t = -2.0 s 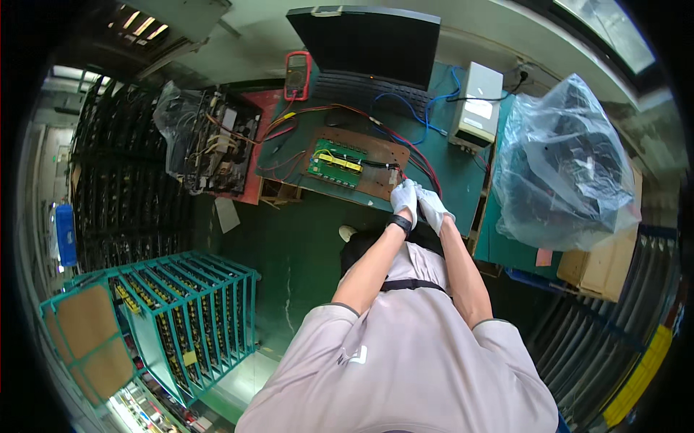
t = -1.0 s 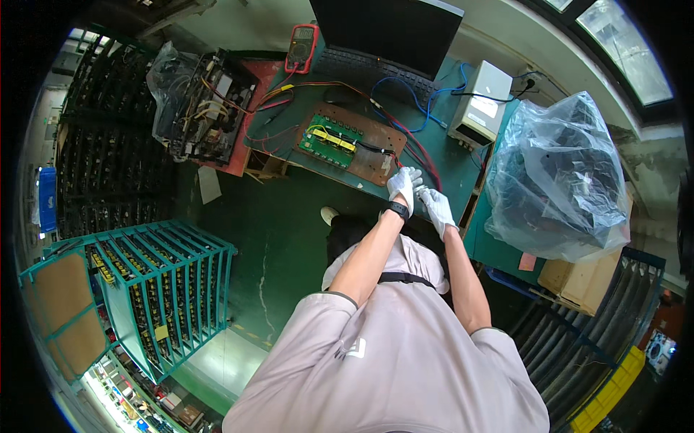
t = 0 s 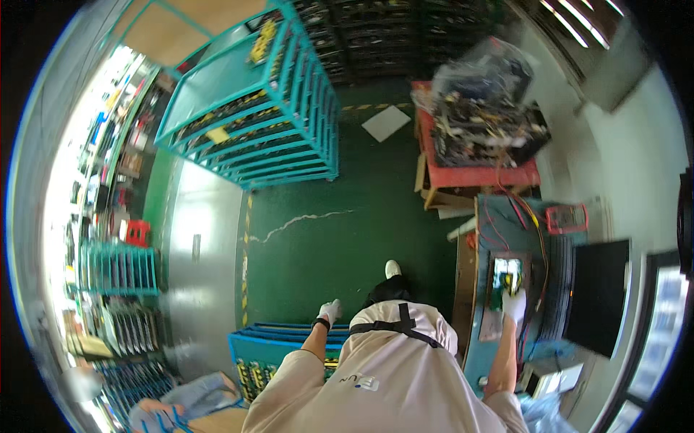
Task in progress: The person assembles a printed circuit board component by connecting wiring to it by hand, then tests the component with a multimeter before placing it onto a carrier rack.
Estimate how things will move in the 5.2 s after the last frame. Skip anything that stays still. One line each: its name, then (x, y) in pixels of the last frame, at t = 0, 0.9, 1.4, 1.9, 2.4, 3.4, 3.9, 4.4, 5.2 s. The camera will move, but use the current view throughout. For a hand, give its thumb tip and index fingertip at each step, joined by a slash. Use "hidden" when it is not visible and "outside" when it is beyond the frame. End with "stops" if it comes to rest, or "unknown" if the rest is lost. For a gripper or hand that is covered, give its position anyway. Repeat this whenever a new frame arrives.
green circuit board with yellow transformers and wire lead: (505, 281) (320, 171) (231, 108) (215, 87) (226, 77) (233, 72) (233, 69) (229, 67) (223, 67)
left hand: (340, 303)/(339, 306) (335, 199)/(338, 186) (219, 122)/(233, 107) (228, 112)/(234, 107) (209, 106)/(213, 103) (238, 92)/(240, 81) (241, 91)/(242, 80) (241, 90)/(242, 77) (249, 100)/(292, 139)
right hand: (506, 291)/(515, 292) (330, 166)/(324, 150) (233, 86)/(217, 86) (216, 87)/(218, 74) (244, 84)/(240, 75) (282, 64)/(290, 59) (277, 73)/(280, 68) (280, 86)/(284, 81) (244, 171)/(285, 167)

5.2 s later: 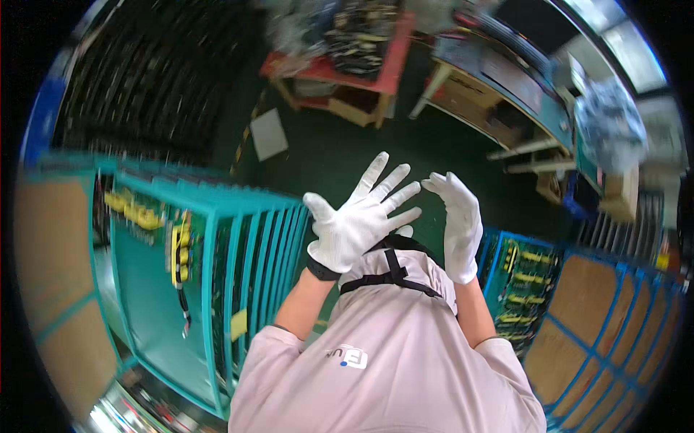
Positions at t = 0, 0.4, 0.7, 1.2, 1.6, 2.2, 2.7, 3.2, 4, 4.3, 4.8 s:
green circuit board with yellow transformers and wire lead: hidden (509, 251) (509, 251) (509, 251) (509, 251) (509, 251) (510, 255) (530, 258) (551, 146) (542, 115) (514, 83)
left hand: (305, 198)/(392, 161) (530, 222)/(533, 252) (559, 287)/(556, 283) (553, 267)/(553, 266) (518, 264)/(520, 261) (475, 249)/(458, 239) (461, 239)/(450, 241) (460, 206)/(450, 212) (476, 94)/(469, 89) (473, 71)/(472, 61) (472, 68)/(476, 58)
right hand: (466, 221)/(447, 173) (478, 283)/(500, 254) (541, 270)/(555, 249) (571, 261)/(582, 253) (547, 263)/(555, 258) (502, 258)/(512, 257) (504, 262)/(509, 265) (522, 262)/(527, 267) (552, 161)/(557, 157) (548, 129)/(551, 123) (521, 93)/(524, 87)

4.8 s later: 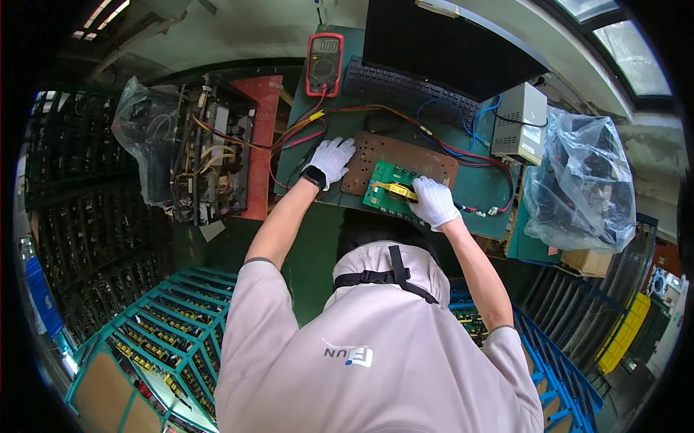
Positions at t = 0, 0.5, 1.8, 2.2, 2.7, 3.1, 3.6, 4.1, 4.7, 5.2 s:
green circuit board with yellow transformers and wire lead: (398, 192) (382, 178) (383, 177) (382, 176) (388, 178) stops
red and black test cable with white connector: (502, 169) (502, 169) (502, 169) (502, 169) (502, 169) (502, 169) (489, 178) stops
left hand: (345, 168)/(353, 147) (349, 169)/(355, 150) (349, 171)/(355, 151) (347, 171)/(354, 151) (349, 166)/(351, 148) (449, 194)/(444, 193) (447, 185)/(452, 186) (444, 193)/(455, 189) (444, 198)/(453, 194) (448, 199)/(458, 197)
right hand: (413, 200)/(419, 190) (399, 187)/(404, 176) (400, 186)/(404, 174) (399, 188)/(402, 178) (423, 205)/(426, 188) (492, 216)/(498, 203) (481, 211)/(481, 209) (477, 210)/(476, 216) (470, 212)/(472, 214) (470, 212)/(474, 216)

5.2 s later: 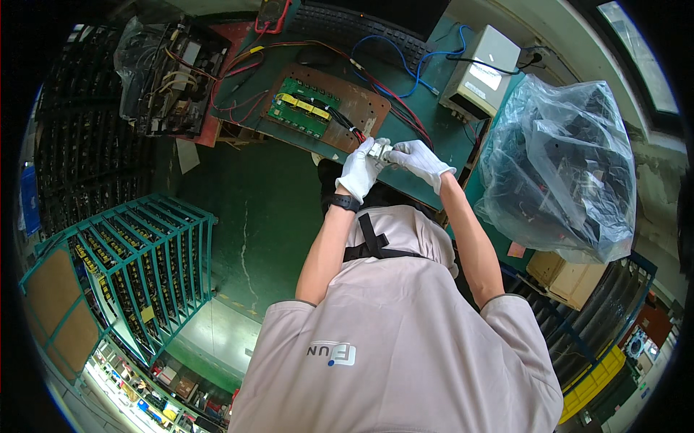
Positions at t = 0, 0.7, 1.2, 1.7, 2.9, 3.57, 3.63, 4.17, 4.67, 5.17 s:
red and black test cable with white connector: (420, 126) (410, 128) (402, 131) (401, 125) (403, 115) (403, 127) stops
left hand: (368, 139)/(381, 139) (366, 139)/(385, 144) (370, 144)/(386, 150) (369, 147)/(386, 153) (379, 144)/(389, 146) (303, 135)/(318, 152) (237, 127)/(253, 136) (143, 122)/(143, 110) stops
right hand: (387, 155)/(396, 165) (381, 162)/(382, 174) (382, 167)/(381, 175) (380, 166)/(379, 175) (389, 158)/(386, 168) (439, 156)/(437, 155) (457, 162)/(457, 155) (343, 236)/(351, 237) (324, 226)/(324, 232) (323, 220)/(322, 227)

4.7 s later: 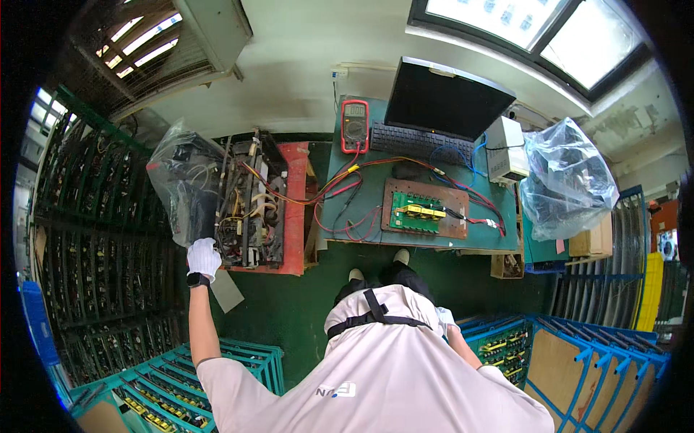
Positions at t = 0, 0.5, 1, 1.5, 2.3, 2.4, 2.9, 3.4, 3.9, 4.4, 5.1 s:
red and black test cable with white connector: (493, 208) (493, 208) (493, 208) (493, 208) (493, 208) (493, 208) (493, 208) (501, 209) (494, 208) (477, 207) (465, 206)
left hand: (212, 249)/(212, 243) (213, 250)/(213, 244) (214, 247)/(214, 242) (214, 246)/(213, 241) (214, 245)/(213, 239) (214, 246)/(213, 240) (225, 250)/(221, 241) (456, 235)/(455, 235) (468, 222)/(470, 220) (462, 225)/(465, 220) (462, 225)/(465, 221)
right hand: (430, 308)/(429, 315) (427, 304)/(426, 311) (421, 312)/(423, 316) (425, 316)/(426, 316) (430, 309)/(425, 309) (431, 310)/(426, 309) (457, 303)/(455, 307) (492, 219)/(490, 227) (482, 229)/(480, 233) (475, 228)/(469, 235) (478, 227)/(472, 233)

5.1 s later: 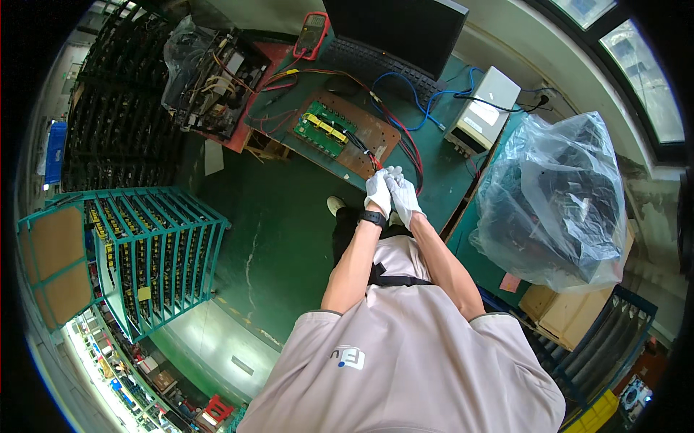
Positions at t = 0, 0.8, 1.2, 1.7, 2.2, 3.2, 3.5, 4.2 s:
green circuit board with yellow transformers and wire lead: (324, 129) (324, 129) (322, 127) (325, 107) (166, 269) (103, 283) (106, 266) (104, 234)
red and black test cable with white connector: (416, 158) (447, 144) (447, 144) hidden hidden hidden hidden hidden
left hand: (382, 167)/(391, 166) (385, 185)/(395, 192) (317, 244)/(318, 245) (294, 285)/(298, 283) (167, 260)/(172, 242) (97, 290)/(97, 280) (101, 274)/(106, 265) (114, 248)/(105, 242)
right hand: (389, 176)/(385, 181) (426, 178)/(438, 172) (335, 136)/(346, 120) (338, 114)/(342, 100) (163, 251)/(160, 254) (102, 282)/(94, 273) (102, 264)/(98, 260) (104, 233)/(100, 229)

